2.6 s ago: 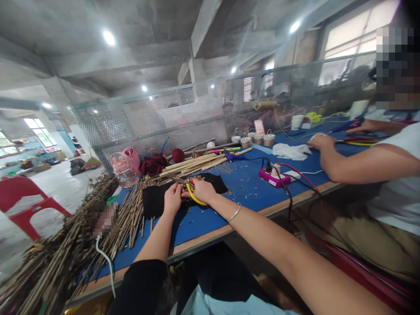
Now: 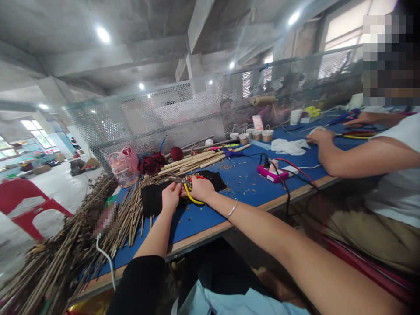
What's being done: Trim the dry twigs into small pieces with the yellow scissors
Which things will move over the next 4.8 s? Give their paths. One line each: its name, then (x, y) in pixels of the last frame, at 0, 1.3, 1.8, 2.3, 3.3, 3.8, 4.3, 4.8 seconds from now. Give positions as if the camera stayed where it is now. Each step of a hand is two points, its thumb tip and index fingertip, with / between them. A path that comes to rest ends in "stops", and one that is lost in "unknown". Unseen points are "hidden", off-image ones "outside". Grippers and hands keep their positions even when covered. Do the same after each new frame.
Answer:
scissors with yellow and red handles: (187, 186) (188, 185) (188, 186) (188, 185) (192, 164) (213, 166) (209, 169) (209, 169)
right hand: (182, 194)/(192, 183) (183, 195)/(191, 183) (182, 195)/(191, 184) (182, 194)/(192, 183) (193, 167)/(195, 162) (208, 169)/(212, 169) (206, 172)/(212, 172) (205, 173)/(212, 173)

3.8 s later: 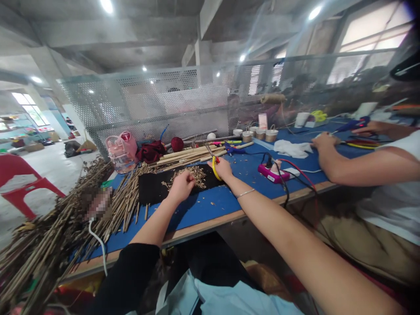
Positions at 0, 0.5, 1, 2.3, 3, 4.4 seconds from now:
left hand: (194, 180)/(192, 182) (197, 180)/(196, 182) (173, 176)/(169, 178) (165, 176)/(163, 174) (183, 189)/(177, 187) (168, 165)/(174, 167)

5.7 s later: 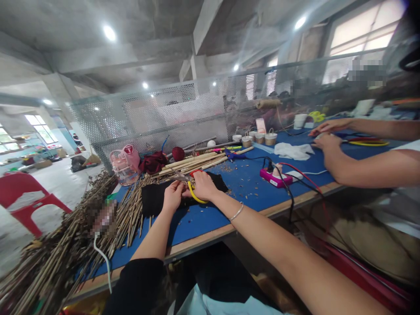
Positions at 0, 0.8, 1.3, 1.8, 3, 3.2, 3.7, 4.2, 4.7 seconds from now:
scissors with yellow and red handles: (190, 183) (190, 185) (190, 184) (190, 184) (190, 186) (189, 185) (193, 183) (197, 172) (195, 175)
right hand: (185, 193)/(192, 178) (184, 193)/(195, 181) (183, 191)/(194, 181) (183, 194)/(193, 180) (184, 195)/(194, 182) (183, 195)/(194, 183) (188, 188)/(198, 179) (198, 175)/(199, 171) (194, 177)/(198, 172)

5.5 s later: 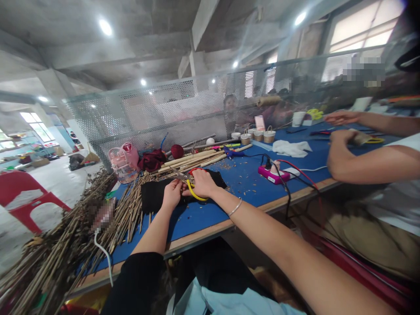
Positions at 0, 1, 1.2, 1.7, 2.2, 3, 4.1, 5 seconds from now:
left hand: (183, 181)/(187, 184) (180, 181)/(180, 178) (181, 182)/(182, 181) (182, 182)/(183, 181) (185, 182)/(187, 182) (181, 184)/(181, 183) stops
right hand: (185, 193)/(192, 177) (184, 189)/(194, 180) (183, 193)/(193, 178) (183, 190)/(193, 180) (183, 191)/(193, 179) (184, 190)/(194, 182) (186, 188)/(196, 182) (192, 177)/(198, 172)

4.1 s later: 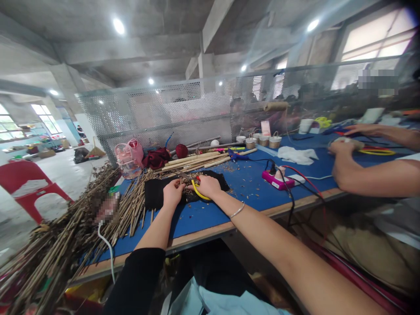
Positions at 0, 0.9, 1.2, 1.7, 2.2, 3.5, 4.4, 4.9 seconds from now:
scissors with yellow and red handles: (194, 183) (196, 173) (196, 173) (192, 181) stops
right hand: (189, 187)/(199, 182) (196, 177)/(202, 173) (193, 179)/(201, 175) (187, 191)/(195, 178) stops

